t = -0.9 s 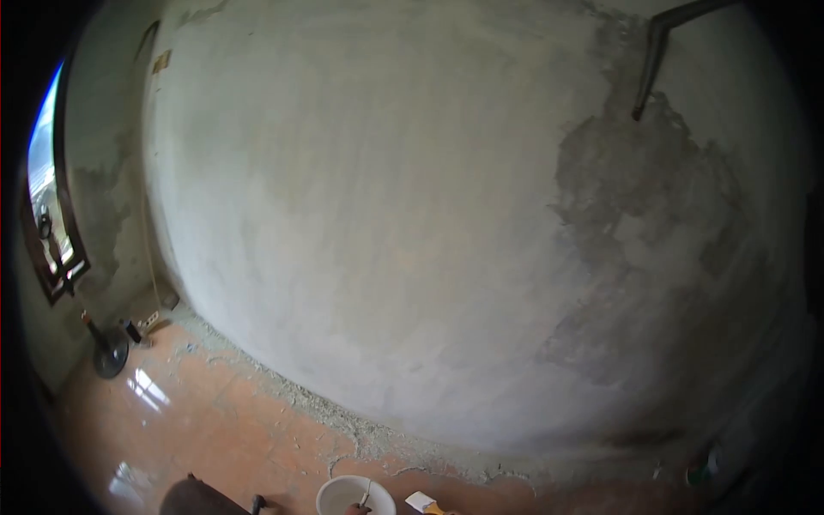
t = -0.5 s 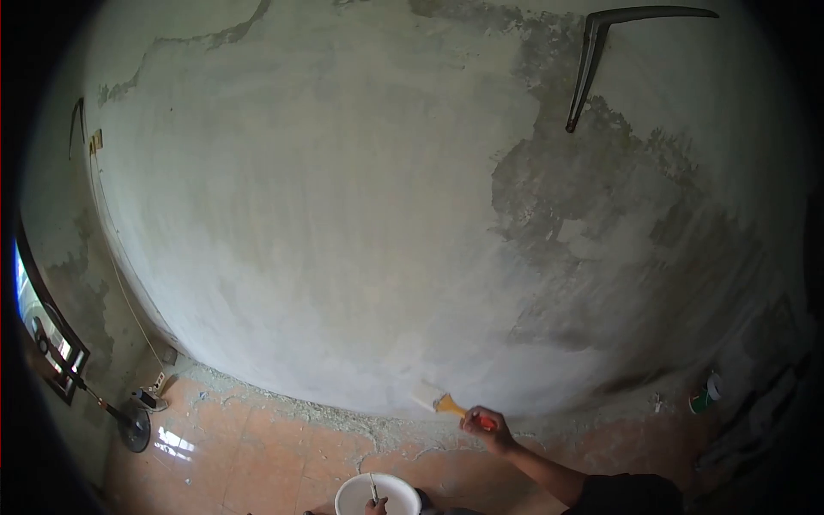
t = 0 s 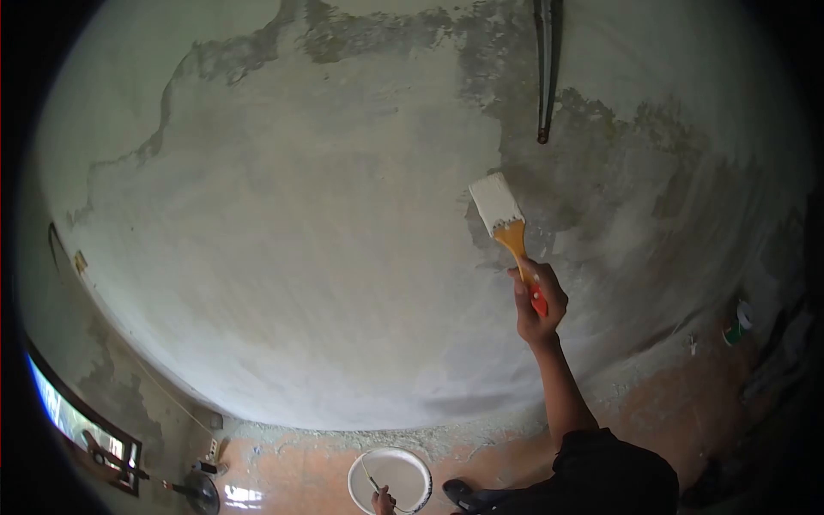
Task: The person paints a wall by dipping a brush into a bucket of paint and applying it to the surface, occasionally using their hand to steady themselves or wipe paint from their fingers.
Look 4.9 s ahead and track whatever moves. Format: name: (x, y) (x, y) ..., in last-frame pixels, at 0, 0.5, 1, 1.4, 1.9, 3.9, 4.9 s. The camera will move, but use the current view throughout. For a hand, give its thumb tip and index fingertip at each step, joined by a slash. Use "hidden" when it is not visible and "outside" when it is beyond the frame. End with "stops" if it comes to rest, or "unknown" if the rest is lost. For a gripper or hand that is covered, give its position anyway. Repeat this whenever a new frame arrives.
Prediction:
paintbrush with yellow and red handle: (510, 236) (499, 230) (502, 292) (499, 212) (490, 273) (406, 440) (401, 452)
white paint bucket: (390, 482) (350, 470) (348, 475) hidden hidden (353, 461) (362, 441)
left hand: (381, 488)/(384, 492) (338, 466)/(342, 473) (349, 448)/(353, 454) (354, 443)/(358, 449) (355, 443)/(359, 448) (339, 468)/(339, 477) (356, 424)/(361, 448)
right hand: (516, 279)/(521, 258) (511, 260)/(514, 244) (512, 308)/(514, 300) (509, 241)/(510, 222) (497, 308)/(499, 298) (417, 439)/(417, 438) (392, 453)/(407, 459)

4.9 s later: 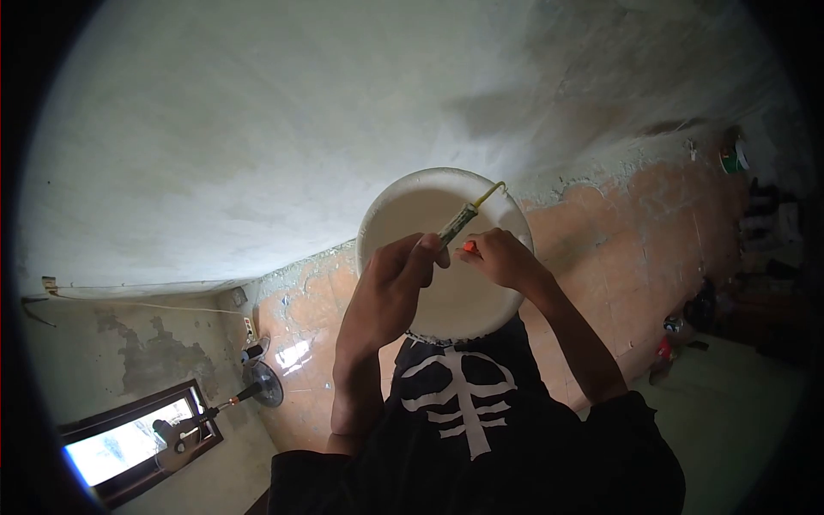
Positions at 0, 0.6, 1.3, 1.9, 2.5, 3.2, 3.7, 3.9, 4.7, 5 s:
paintbrush with yellow and red handle: (466, 248) (521, 250) (523, 258) (520, 267) (542, 229) (524, 229) (613, 148) (682, 52) hidden outside
white paint bucket: (444, 256) (440, 264) (440, 250) (463, 253) (471, 240) (477, 236) (498, 235) (500, 237) (451, 261) (412, 278)
left hand: (430, 231)/(441, 268) (439, 243)/(451, 274) (449, 229)/(442, 257) (463, 219)/(461, 246) (457, 203)/(466, 227) (456, 195)/(469, 214) (469, 190)/(481, 211) (475, 193)/(485, 213) (415, 228)/(424, 247) (371, 252)/(382, 269)
right hand: (457, 253)/(474, 255) (558, 254)/(549, 247) (554, 275)/(559, 267) (548, 287)/(554, 285) (572, 238)/(565, 239) (544, 215)/(535, 219) (654, 161)/(641, 165) (715, 110)/(696, 86) unknown

